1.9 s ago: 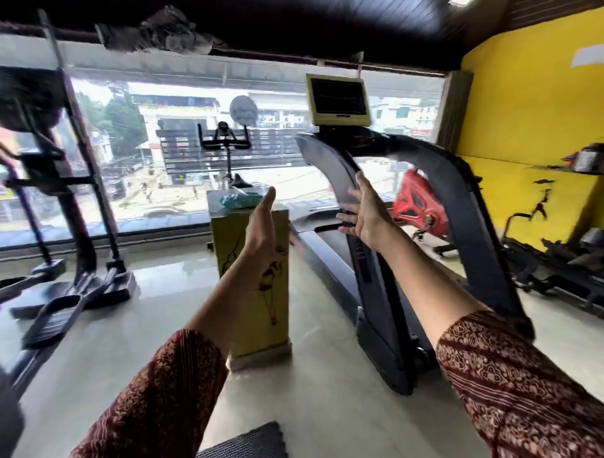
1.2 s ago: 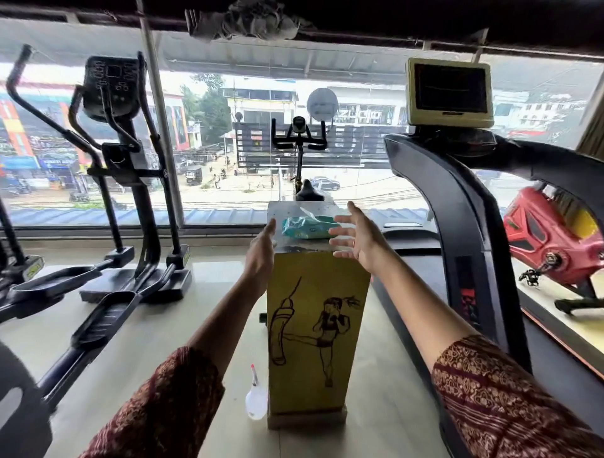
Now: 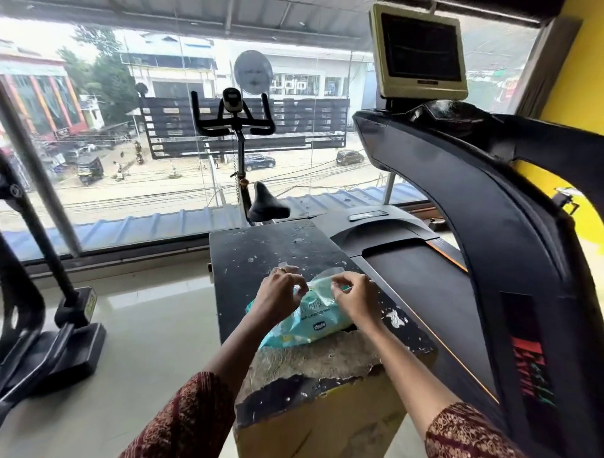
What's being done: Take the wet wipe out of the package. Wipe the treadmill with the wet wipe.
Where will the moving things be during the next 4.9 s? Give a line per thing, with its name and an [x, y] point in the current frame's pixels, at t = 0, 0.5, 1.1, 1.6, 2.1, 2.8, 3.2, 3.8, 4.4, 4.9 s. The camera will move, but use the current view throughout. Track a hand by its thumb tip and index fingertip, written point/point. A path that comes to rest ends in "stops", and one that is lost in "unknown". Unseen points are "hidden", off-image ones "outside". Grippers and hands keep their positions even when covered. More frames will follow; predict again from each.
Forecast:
white wet wipe: hidden hidden [312, 290] [304, 270] [284, 264] [296, 258] [303, 263] [333, 261] [387, 265] [483, 236]
left hand: [304, 292]/[308, 292] [309, 291]/[305, 286] [308, 286]/[305, 289] [287, 254]/[289, 256] [270, 251]/[275, 256] [283, 239]/[286, 253] [293, 244]/[297, 249] [317, 263]/[327, 249] [349, 237]/[364, 242] [443, 207]/[449, 210]
right hand: [332, 287]/[329, 281] [329, 287]/[327, 282] [335, 282]/[332, 275] [325, 275]/[330, 262] [283, 271]/[286, 241] [310, 244]/[309, 243] [310, 256]/[316, 242] [346, 239]/[337, 249] [396, 259]/[404, 248] [487, 231]/[492, 224]

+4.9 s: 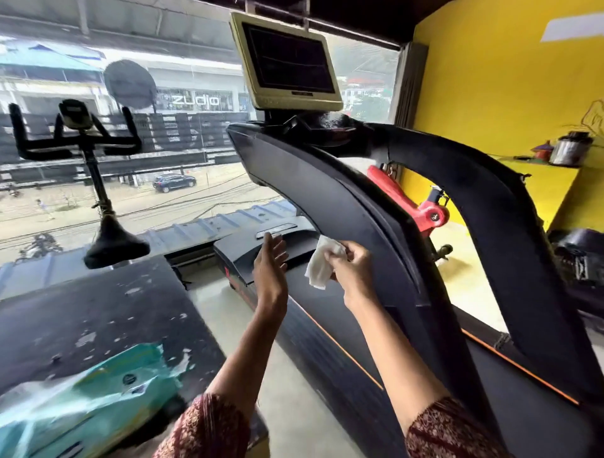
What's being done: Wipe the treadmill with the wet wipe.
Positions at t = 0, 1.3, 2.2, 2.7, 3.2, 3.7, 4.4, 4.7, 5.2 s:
white wet wipe: [323, 262] [205, 187] [214, 153] [230, 148] [249, 151] [254, 146] [255, 122] [246, 124] [243, 126]
left hand: [267, 236]/[284, 235] [170, 177]/[180, 181] [196, 146]/[205, 149] [220, 140]/[228, 144] [241, 141]/[248, 144] [257, 134]/[257, 138] [258, 123]/[259, 112] stops
right hand: [327, 254]/[328, 246] [203, 181]/[204, 177] [212, 151]/[212, 153] [229, 144]/[230, 147] [251, 149]/[250, 151] [256, 146]/[253, 143] [255, 123]/[262, 122] [252, 124]/[256, 122] [246, 128]/[250, 126]

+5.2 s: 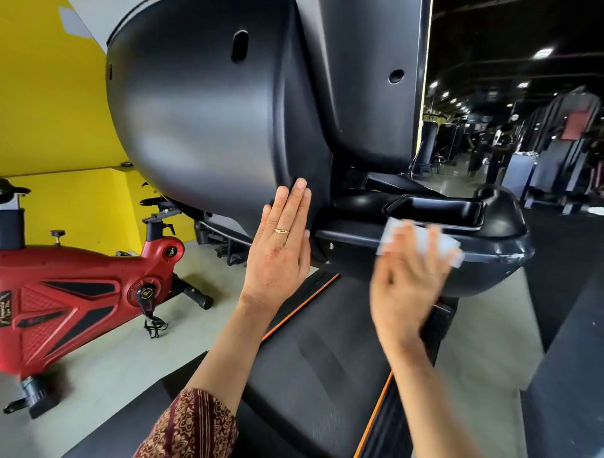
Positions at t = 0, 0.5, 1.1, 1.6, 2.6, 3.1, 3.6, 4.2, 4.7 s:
white wet wipe: [419, 243] [451, 229] [447, 246] [482, 225] [516, 211] [525, 214] [519, 224] [495, 225] [508, 215]
left hand: [298, 227]/[298, 188] [349, 236]/[348, 205] [365, 231]/[361, 212] [363, 231]/[360, 213] [486, 236]/[460, 217] [486, 234]/[463, 220] [484, 232]/[463, 219] [488, 231]/[466, 220] [519, 224]/[492, 215]
right hand: [394, 246]/[390, 233] [418, 232]/[412, 221] [437, 254]/[439, 235] [483, 231]/[471, 225] [526, 212]/[518, 201] [521, 229]/[523, 208] [516, 231]/[504, 216] [505, 217]/[485, 213] [517, 220]/[510, 203]

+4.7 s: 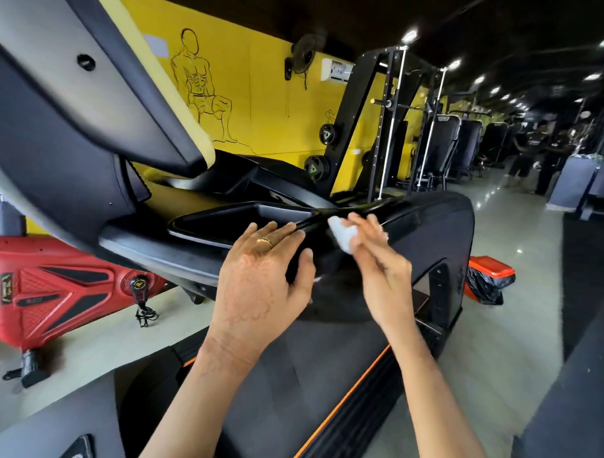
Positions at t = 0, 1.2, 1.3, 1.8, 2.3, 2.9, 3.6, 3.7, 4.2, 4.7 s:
white wet wipe: [348, 232] [347, 263] [354, 272] [334, 276] [322, 274] [372, 270] [404, 284] [388, 298] [395, 292] [392, 277]
left hand: [301, 247]/[295, 233] [313, 282]/[299, 258] [308, 290]/[297, 267] [238, 299]/[224, 275] [199, 303]/[187, 270] [305, 304]/[301, 274] [360, 296]/[355, 272] [367, 295]/[362, 272] [379, 289]/[378, 266] [376, 290]/[374, 262]
right hand: [356, 240]/[354, 219] [345, 284]/[339, 258] [349, 286]/[345, 262] [312, 296]/[309, 265] [309, 289]/[302, 261] [360, 281]/[372, 261] [396, 294]/[388, 283] [386, 308]/[377, 293] [391, 307]/[388, 289] [388, 293]/[383, 276]

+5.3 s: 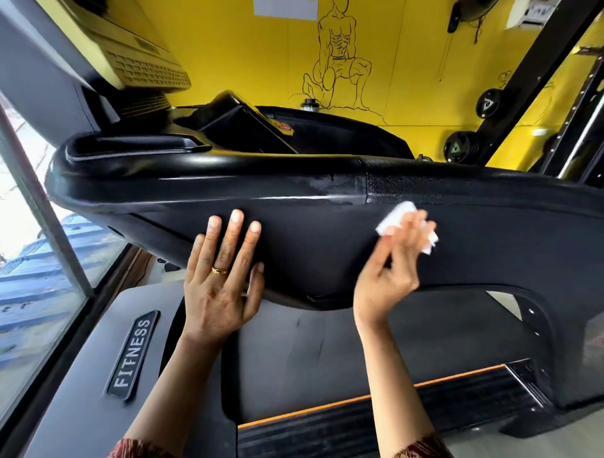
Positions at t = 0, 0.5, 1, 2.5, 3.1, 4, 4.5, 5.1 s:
white wet wipe: [407, 226] [374, 217] [314, 180] [344, 161] [467, 162] [462, 177] [467, 194] [472, 166]
left hand: [254, 257]/[248, 219] [249, 249]/[237, 207] [249, 226]/[233, 182] [227, 176]/[218, 157] [356, 174]/[341, 157] [341, 190]/[327, 160] [384, 191]/[374, 166] [453, 184]/[436, 164]
right hand: [389, 232]/[399, 216] [345, 222]/[358, 204] [292, 193]/[292, 162] [355, 161]/[349, 160] [433, 157]/[410, 165] [447, 179]/[441, 165] [440, 206]/[437, 189] [502, 163]/[477, 168]

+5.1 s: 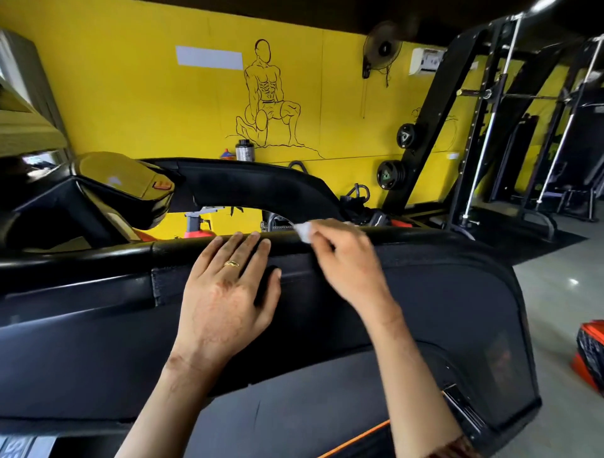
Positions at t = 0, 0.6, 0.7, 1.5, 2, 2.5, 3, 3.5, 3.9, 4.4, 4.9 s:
white wet wipe: [310, 231] [382, 262] [315, 281] [284, 300] [180, 316] [73, 359] [67, 365] [11, 328] [47, 382] [242, 365] [344, 326]
left hand: [270, 262]/[259, 239] [282, 283]/[279, 253] [276, 289]/[276, 257] [155, 354]/[140, 313] [51, 420]/[26, 376] [30, 429]/outside outside outside outside [78, 423]/[36, 385] [148, 400]/[139, 361]
right hand: [333, 228]/[318, 231] [351, 275]/[358, 255] [298, 300]/[303, 271] [262, 310]/[278, 289] [133, 351]/[150, 317] [47, 390]/[51, 349] [52, 379]/[63, 338] outside [34, 406]/[23, 368] [218, 384]/[242, 353] [325, 339]/[352, 331]

